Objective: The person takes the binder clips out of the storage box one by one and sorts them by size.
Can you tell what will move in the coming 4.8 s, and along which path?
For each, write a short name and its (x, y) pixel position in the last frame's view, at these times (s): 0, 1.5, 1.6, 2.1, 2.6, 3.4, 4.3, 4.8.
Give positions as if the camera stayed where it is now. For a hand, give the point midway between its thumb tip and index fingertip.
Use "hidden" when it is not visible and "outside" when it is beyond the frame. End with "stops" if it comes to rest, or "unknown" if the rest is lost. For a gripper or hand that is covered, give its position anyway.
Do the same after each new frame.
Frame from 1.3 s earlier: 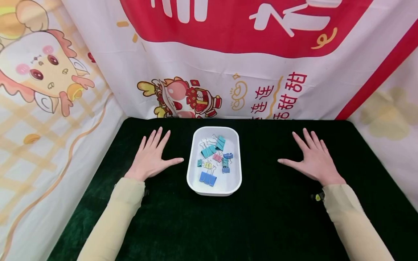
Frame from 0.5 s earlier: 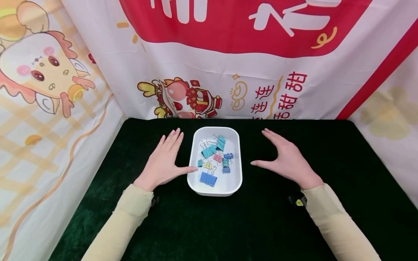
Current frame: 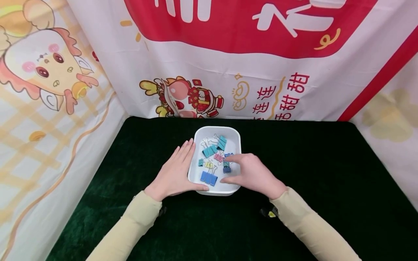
large blue binder clip: (209, 178) (212, 170) (213, 168) (221, 159) (243, 143) (265, 143) stops
right hand: (219, 171) (210, 172) (211, 170) (221, 161) (243, 145) (265, 145) stops

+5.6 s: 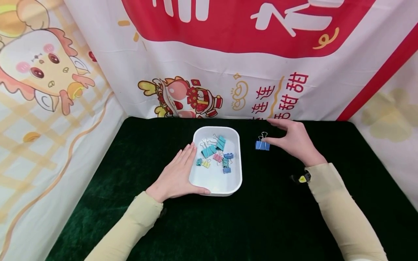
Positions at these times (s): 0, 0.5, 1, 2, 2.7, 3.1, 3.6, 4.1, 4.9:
large teal binder clip: (208, 151) (208, 151) (208, 151) (209, 150) (205, 157) (205, 157) (203, 157) (208, 146) (247, 134)
right hand: (261, 131) (236, 141) (212, 147) (205, 147) (203, 155) (204, 157) (202, 157) (208, 146) (246, 136)

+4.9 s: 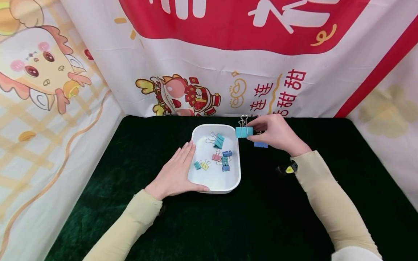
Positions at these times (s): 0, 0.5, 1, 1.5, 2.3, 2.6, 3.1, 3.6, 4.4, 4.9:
large teal binder clip: (244, 131) (265, 129) (285, 135) (286, 143) stops
right hand: (244, 134) (265, 131) (284, 137) (285, 144) (287, 140) (286, 131) (271, 126) (248, 133) (215, 137) (211, 135)

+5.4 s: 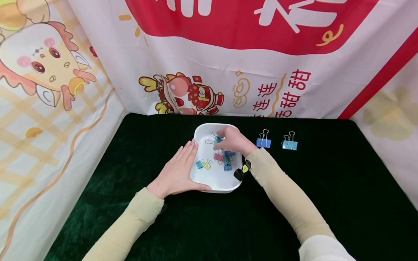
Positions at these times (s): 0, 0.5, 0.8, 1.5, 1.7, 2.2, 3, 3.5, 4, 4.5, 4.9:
large teal binder clip: (217, 139) (213, 145) (214, 146) (208, 151) (208, 151) (206, 154) (205, 146) (215, 146) (223, 140) (252, 126) (274, 129)
right hand: (211, 141) (210, 142) (207, 144) (206, 151) (207, 152) (205, 154) (202, 150) (212, 143) (221, 136) (253, 121) (275, 124)

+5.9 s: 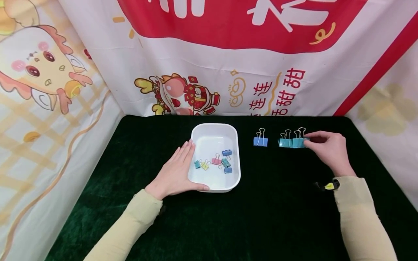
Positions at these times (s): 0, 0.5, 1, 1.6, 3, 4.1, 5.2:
large teal binder clip: (299, 142) (313, 144) (309, 141) (308, 142) hidden (308, 141) (308, 141)
right hand: (301, 138) (314, 140) (309, 137) (309, 136) (280, 121) (229, 149) (210, 156)

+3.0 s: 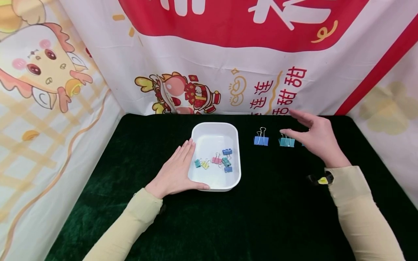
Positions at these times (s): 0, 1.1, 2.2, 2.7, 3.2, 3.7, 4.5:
small pink binder clip: (216, 159) (216, 159) (216, 159) (216, 161) (212, 165) (214, 161) (225, 147)
right hand: (281, 120) (229, 148) (210, 155) (212, 158) (208, 163) (210, 160) (220, 142)

